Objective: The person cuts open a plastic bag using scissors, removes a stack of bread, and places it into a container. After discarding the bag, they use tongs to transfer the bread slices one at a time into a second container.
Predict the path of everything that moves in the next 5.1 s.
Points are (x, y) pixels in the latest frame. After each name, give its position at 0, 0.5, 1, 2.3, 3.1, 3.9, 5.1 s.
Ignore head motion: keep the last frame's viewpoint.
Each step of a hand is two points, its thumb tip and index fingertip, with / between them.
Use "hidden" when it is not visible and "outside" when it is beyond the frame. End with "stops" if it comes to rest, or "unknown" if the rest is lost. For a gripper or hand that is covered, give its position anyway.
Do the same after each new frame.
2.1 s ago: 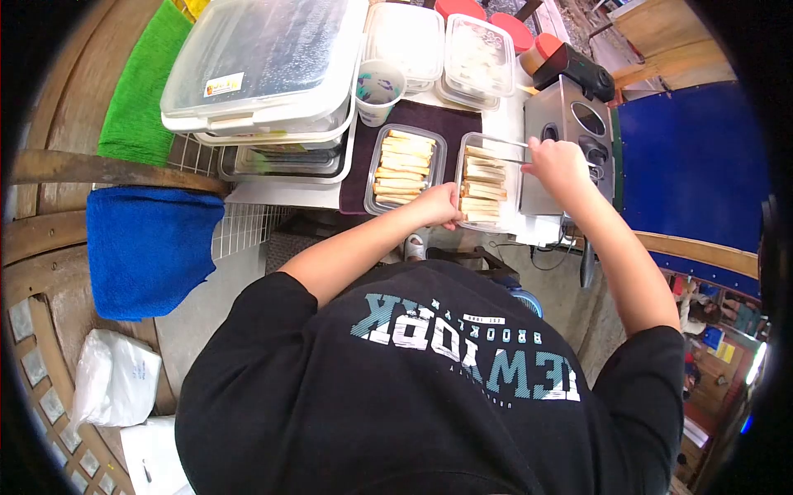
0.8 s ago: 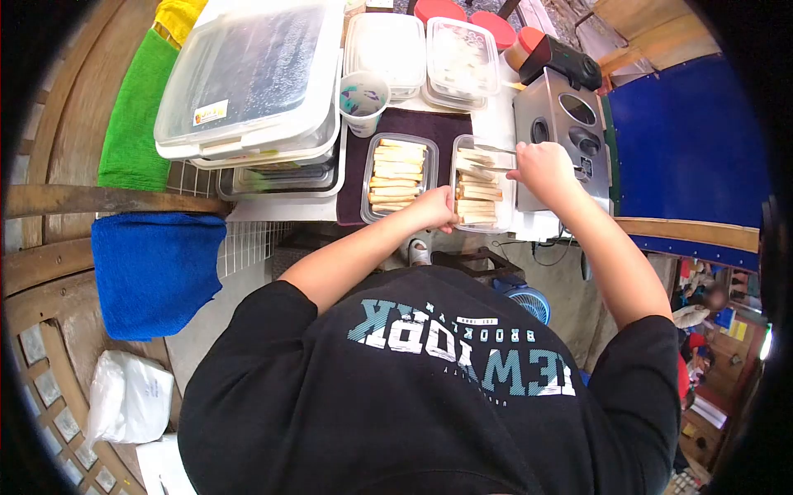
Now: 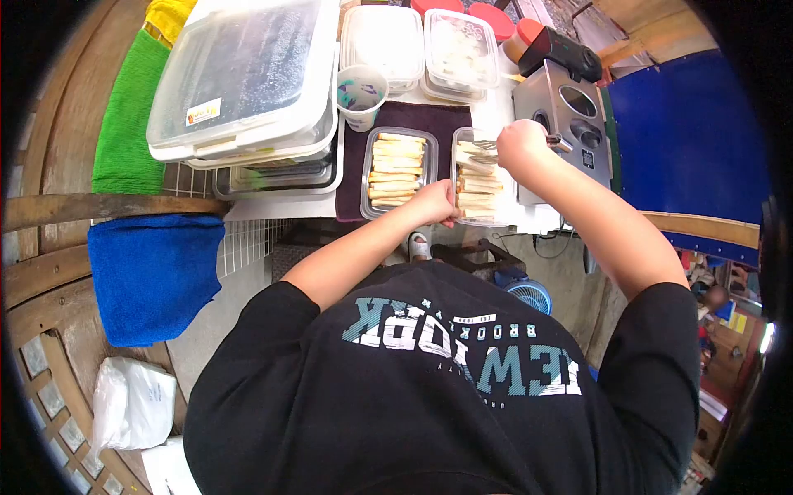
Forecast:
metal tongs: (511, 146) (501, 142) (498, 140) (505, 149) (507, 176) (518, 154) (506, 150)
right hand: (509, 163)/(520, 153) (509, 154)/(510, 144) (510, 153)/(511, 143) (517, 152)/(520, 153) (517, 183)/(520, 178) (529, 161)/(530, 154) (513, 159)/(513, 158)

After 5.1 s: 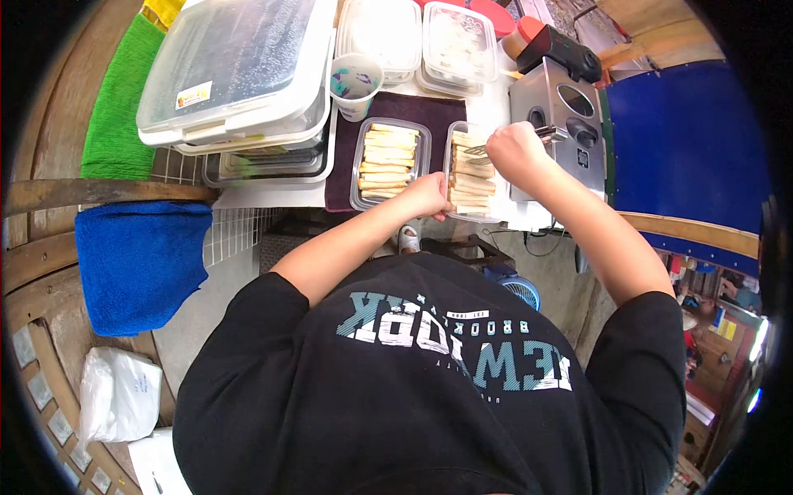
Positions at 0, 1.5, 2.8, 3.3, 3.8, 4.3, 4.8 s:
metal tongs: (501, 145) (513, 154) (508, 146) (509, 159) (518, 167) (520, 174) (524, 171)
left hand: (455, 210)/(442, 195) (455, 211)/(442, 195) (457, 213)/(445, 197) (458, 211)/(444, 195) (458, 211)/(444, 194) (462, 161)/(455, 135) (456, 175)/(442, 145)
right hand: (507, 154)/(508, 153) (511, 164)/(523, 150) (501, 158)/(506, 144) (512, 171)/(522, 153) (514, 160)/(515, 155) (509, 177)/(520, 160) (530, 184)/(536, 167)

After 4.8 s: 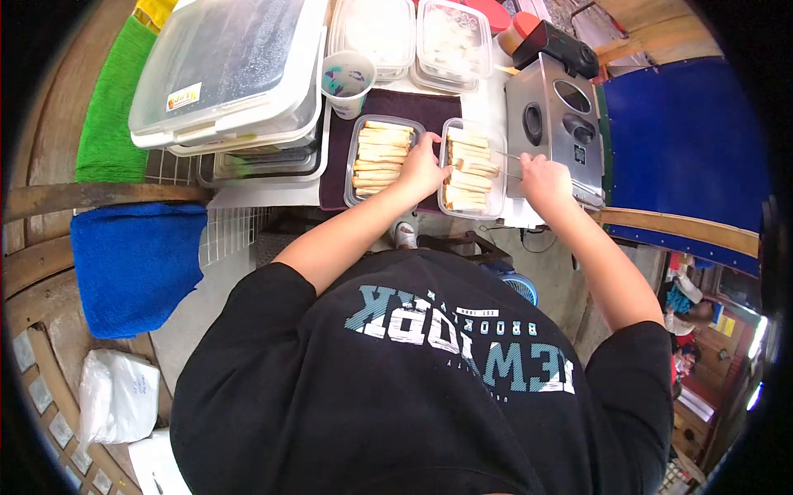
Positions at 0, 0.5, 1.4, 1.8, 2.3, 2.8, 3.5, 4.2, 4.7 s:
metal tongs: (520, 167) (509, 172) (510, 173) (512, 164) (509, 178) (525, 192) (513, 202) (532, 222) (514, 206)
left hand: (451, 172)/(436, 142) (450, 170)/(438, 143) (451, 171)/(441, 146) (451, 171)/(441, 146) (448, 178)/(441, 151) (444, 192)/(438, 164) (444, 195)/(434, 177) (447, 199)/(437, 189) (447, 199)/(438, 190)
right hand: (526, 181)/(532, 164) (515, 173)/(513, 171) (503, 180)/(504, 177) (507, 169)/(518, 150) (508, 179)/(510, 180) (522, 197)/(535, 184) (501, 206)/(517, 202) (528, 230)/(533, 220) (499, 219)/(502, 219)

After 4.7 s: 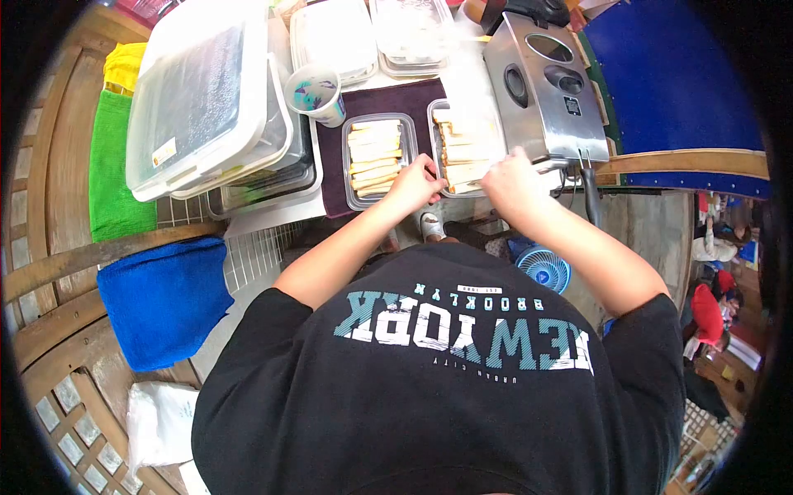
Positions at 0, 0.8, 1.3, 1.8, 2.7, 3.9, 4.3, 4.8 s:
metal tongs: (511, 174) (503, 120) (501, 129) (490, 139) (529, 170) (510, 108) (505, 107) (510, 120)
small bunch of bread slices: (461, 144) (467, 126) stops
left hand: (445, 182)/(435, 175) (444, 183)/(432, 175) (443, 184)/(433, 175) (378, 209)/(377, 217) (372, 199)/(373, 202) (370, 198)/(367, 196) stops
right hand: (498, 191)/(501, 190) (506, 121)/(506, 125) (513, 126)/(512, 125) (487, 149)/(502, 130) (529, 191)/(531, 171) (518, 109)/(519, 111) (513, 98)/(515, 101) (529, 116)/(519, 110)

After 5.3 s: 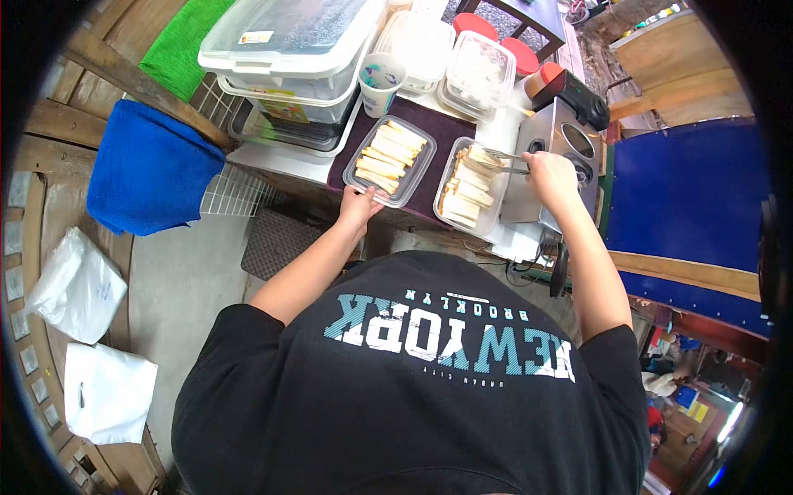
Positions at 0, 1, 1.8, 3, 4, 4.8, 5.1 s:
metal tongs: (515, 165) (512, 193) (509, 194) (532, 170) (522, 166) (513, 172) (509, 172)
left hand: (373, 187)/(370, 186) (373, 187)/(369, 186) (373, 186)/(370, 184) (372, 188)/(359, 180) (371, 189)/(357, 180) (446, 204)/(431, 185) (444, 209)/(443, 185)
right hand: (532, 164)/(533, 165) (529, 197)/(526, 195) (519, 207)/(517, 194) (539, 192)/(548, 169) (533, 178)/(535, 164) (525, 177)/(524, 174) (520, 178)/(520, 176)

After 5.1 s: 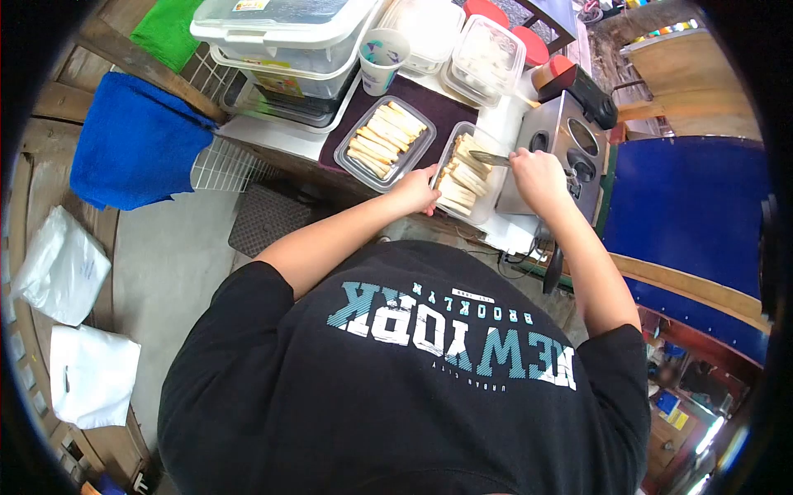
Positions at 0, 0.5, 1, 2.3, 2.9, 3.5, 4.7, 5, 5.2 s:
metal tongs: (511, 162) (506, 160) (509, 153) (500, 135) (501, 145) (507, 142) (509, 160) stops
right hand: (522, 169)/(522, 168) (513, 170)/(514, 170) (515, 158)/(514, 157) (506, 139)/(508, 139) (505, 151)/(507, 150) (511, 144)/(514, 143) (508, 167)/(508, 156) (505, 175)/(498, 151) (512, 177)/(494, 151)

